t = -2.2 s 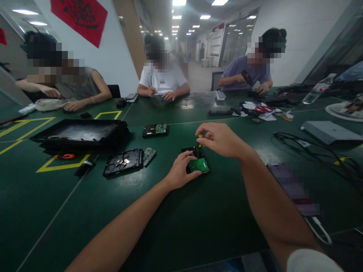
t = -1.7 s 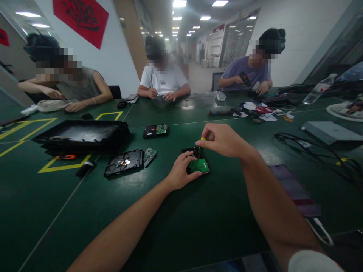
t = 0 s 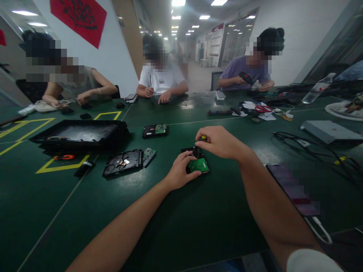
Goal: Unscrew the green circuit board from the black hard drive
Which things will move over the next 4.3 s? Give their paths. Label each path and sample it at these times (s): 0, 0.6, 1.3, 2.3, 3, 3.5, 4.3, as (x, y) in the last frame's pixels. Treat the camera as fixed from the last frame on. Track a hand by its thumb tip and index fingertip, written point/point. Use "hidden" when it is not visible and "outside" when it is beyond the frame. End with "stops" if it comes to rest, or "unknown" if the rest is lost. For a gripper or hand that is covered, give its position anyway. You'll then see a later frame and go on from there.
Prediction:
right hand: (198, 143)/(198, 142) (201, 148)/(200, 147) stops

